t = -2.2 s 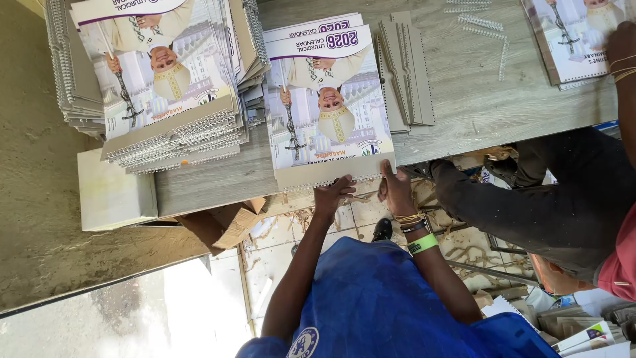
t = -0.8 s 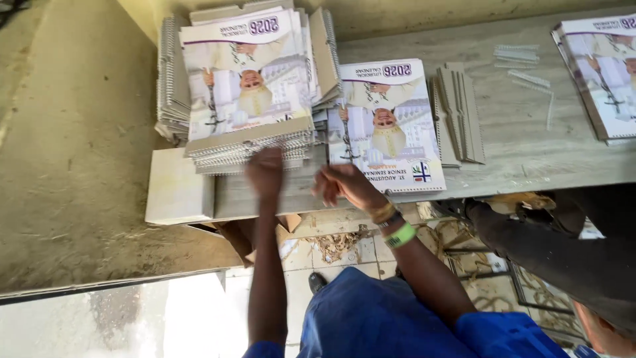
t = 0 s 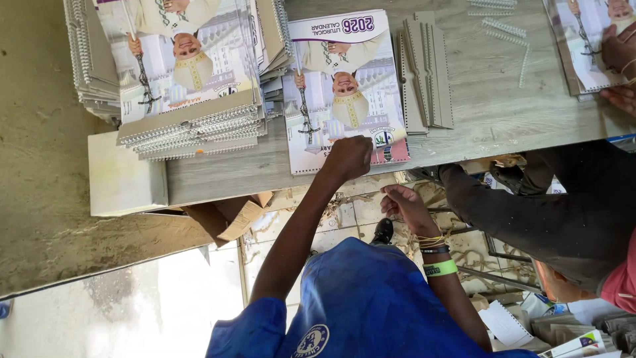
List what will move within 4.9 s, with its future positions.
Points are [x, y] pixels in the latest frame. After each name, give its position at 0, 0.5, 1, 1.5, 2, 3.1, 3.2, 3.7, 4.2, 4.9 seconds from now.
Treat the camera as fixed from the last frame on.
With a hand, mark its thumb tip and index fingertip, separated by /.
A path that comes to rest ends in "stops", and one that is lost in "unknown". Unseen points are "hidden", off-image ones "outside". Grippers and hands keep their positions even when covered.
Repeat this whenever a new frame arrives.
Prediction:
2026 liturgical calendar: [344, 92] [346, 94] [347, 93] [344, 95] [343, 93] [386, 115] [383, 91] [376, 96] [377, 134] [356, 122]
left hand: [365, 160]/[364, 157] [370, 160]/[373, 156] [358, 145]/[361, 145] [364, 159]/[367, 156] [345, 145]/[346, 144] [319, 136]/[321, 141] [310, 116]/[319, 128] [317, 135]/[313, 138] [325, 191]/[326, 196] [313, 185]/[316, 188]
right hand: [388, 190]/[381, 191] [402, 165]/[396, 167] [406, 162]/[400, 162] [375, 161]/[381, 155] [385, 161]/[382, 174] [439, 131]/[432, 124] [441, 116]/[433, 113] [415, 124]/[410, 125] [413, 148]/[410, 143] [451, 126]/[441, 103]

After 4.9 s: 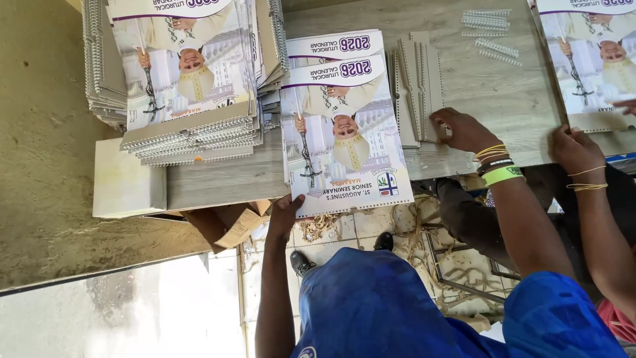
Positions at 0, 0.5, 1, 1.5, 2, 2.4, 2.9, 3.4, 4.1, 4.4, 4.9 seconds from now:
2026 liturgical calendar: [344, 134] [349, 129] [350, 125] stops
punched grey cardboard strip: [433, 92] [459, 104] [382, 180] [370, 185] [368, 184] [364, 184] stops
white binding wire: hidden hidden hidden hidden [497, 54] [493, 54] [451, 132] [408, 159] [330, 206] stops
left hand: [305, 194]/[308, 198] [309, 187]/[314, 192] [315, 188]/[323, 193] [314, 198]/[320, 198] [314, 198]/[317, 198] [311, 199]/[315, 198] [310, 196]/[314, 196] [307, 192]/[311, 193] [310, 192]/[315, 193] [311, 193]/[316, 193] [317, 203]/[312, 191]
right hand: [442, 141]/[433, 119] [470, 120]/[468, 107] [439, 170]/[433, 166] [426, 170]/[419, 165] [482, 106]/[478, 95] [496, 73]/[497, 68] [459, 126]/[460, 134] [449, 144]/[459, 148] [328, 205]/[328, 204] [324, 205]/[324, 203] [322, 202]/[343, 225]

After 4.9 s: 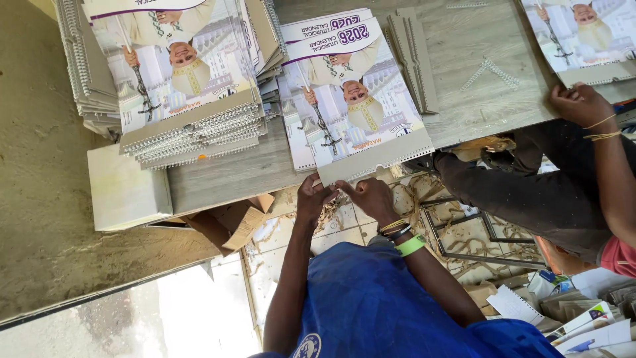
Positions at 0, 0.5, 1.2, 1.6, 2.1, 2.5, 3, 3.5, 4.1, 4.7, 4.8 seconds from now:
2026 liturgical calendar: [355, 99] [361, 95] [366, 83] [366, 82] [368, 74] [366, 69] [362, 69] [368, 70] [370, 75] [363, 85] [356, 88]
punched grey cardboard strip: [376, 158] [381, 156] [386, 144] [381, 147] [382, 141] [380, 139] [377, 138] [383, 139] [384, 142] [373, 152] [365, 155]
white binding wire: [348, 181] [350, 182] [350, 176] [346, 175] [344, 172] [343, 173] [343, 172] [345, 171] [346, 172] [337, 178] [331, 180]
white binding wire: hidden [507, 70] [507, 70] [507, 70] [478, 73] [536, 26] [480, 62] [485, 69] [475, 75] [454, 105] [449, 111]
white binding wire: hidden hidden hidden hidden hidden hidden [476, 36] [453, 38] stops
white binding wire: hidden [478, 72] [478, 72] [478, 72] [527, 40] [576, 7] hidden hidden [455, 82] stops
left hand: [334, 186]/[325, 175] [333, 185]/[320, 173] [332, 178]/[320, 174] [339, 176]/[342, 179] [336, 173]/[344, 181] [336, 175]/[342, 180] [335, 174]/[342, 181] [337, 174]/[343, 180] [335, 175]/[340, 182] [328, 178]/[332, 184] [323, 179]/[323, 181]
right hand: [340, 182]/[363, 203] [363, 167]/[367, 180] [365, 160]/[367, 179] [432, 114]/[429, 119] [475, 78]/[480, 75] [551, 4]/[552, 3] [473, 77]/[489, 66] [481, 57]/[488, 59] [479, 70]/[477, 64] [440, 118]/[452, 129] [449, 116]/[450, 113]

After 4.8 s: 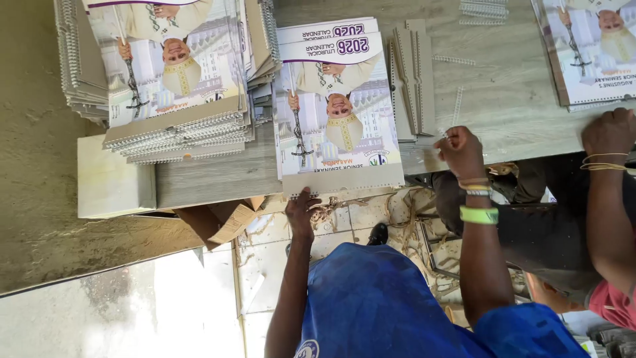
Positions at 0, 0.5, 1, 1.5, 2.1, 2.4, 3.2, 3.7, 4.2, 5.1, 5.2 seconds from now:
2026 liturgical calendar: [338, 111] [338, 113] [335, 111] [336, 113] [339, 116] [344, 106] [164, 55] [168, 51] stops
punched grey cardboard strip: [343, 179] [344, 178] [339, 176] [338, 179] [340, 184] [339, 183] [176, 119] stops
white binding wire: [314, 193] [313, 192] [308, 189] [308, 192] [309, 196] [297, 192] [130, 141] hidden hidden hidden hidden
white binding wire: [443, 137] [364, 192] [372, 190] [373, 189] [375, 194] [369, 202] [196, 125] hidden hidden hidden hidden
left hand: [308, 190]/[309, 191] [344, 183]/[351, 187] [352, 187]/[348, 191] [351, 189]/[347, 189] [309, 194]/[304, 204] [296, 188]/[291, 200] [141, 131]/[152, 153] [353, 181]/[350, 157] [349, 169]/[348, 168] [345, 163]/[347, 162] [343, 161]/[346, 160]
right hand: [443, 142]/[445, 138] [362, 193]/[355, 191] [356, 196]/[368, 207] [390, 178]/[390, 189] [386, 182]/[379, 200] [397, 193]/[384, 207] [223, 105]/[234, 129] [267, 267]/[269, 271] [396, 219]/[387, 210] [362, 169]/[362, 168] [361, 167]/[360, 169]

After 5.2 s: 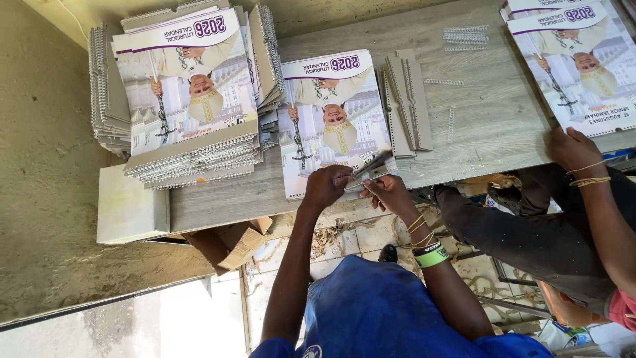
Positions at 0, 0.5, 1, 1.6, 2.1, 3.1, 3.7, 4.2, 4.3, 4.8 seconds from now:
2026 liturgical calendar: [335, 123] [335, 123] [337, 123] [333, 110] [364, 145] [358, 111] [347, 134] stops
white binding wire: [444, 83] [444, 83] [444, 83] [444, 83] [444, 83] [444, 83] [444, 83] [437, 99] [436, 102] [324, 219]
left hand: [349, 178]/[351, 177] [359, 181]/[352, 176] [358, 183]/[355, 175] [340, 165]/[351, 155] [312, 154]/[310, 166] [306, 149]/[297, 171] [314, 205]/[319, 209] [310, 206]/[316, 211] [311, 205]/[316, 211] [317, 202]/[322, 205]
right hand: [366, 183]/[365, 185] [366, 177]/[367, 186] [365, 177]/[366, 188] [431, 134]/[383, 140] [424, 153]/[417, 143] [410, 149]/[404, 152] [424, 113]/[420, 110] [434, 95]/[444, 98] [439, 106]/[448, 106] [336, 217]/[327, 217]

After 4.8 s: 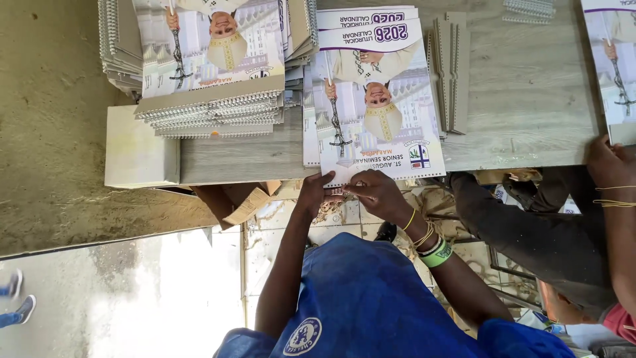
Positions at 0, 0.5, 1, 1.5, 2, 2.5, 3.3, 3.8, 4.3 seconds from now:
punched grey cardboard strip: [459, 78] [459, 78] [459, 77] [482, 66] [386, 142] [380, 171] stops
white binding wire: [343, 191] [377, 232] [445, 316] [445, 316] [445, 316] [445, 316] [445, 316] [445, 316] [350, 173]
left hand: [335, 171]/[338, 174] [334, 171]/[338, 172] [334, 169]/[338, 172] [333, 167]/[337, 170] [331, 165]/[336, 169] [322, 167]/[329, 173] stops
right hand: [355, 190]/[346, 190] [394, 283]/[391, 263] [453, 135]/[455, 110] [497, 98]/[494, 86] [449, 147]/[442, 143] [440, 170]/[436, 166] [438, 166]/[436, 163] [439, 169]/[450, 142] [365, 181]/[354, 164]

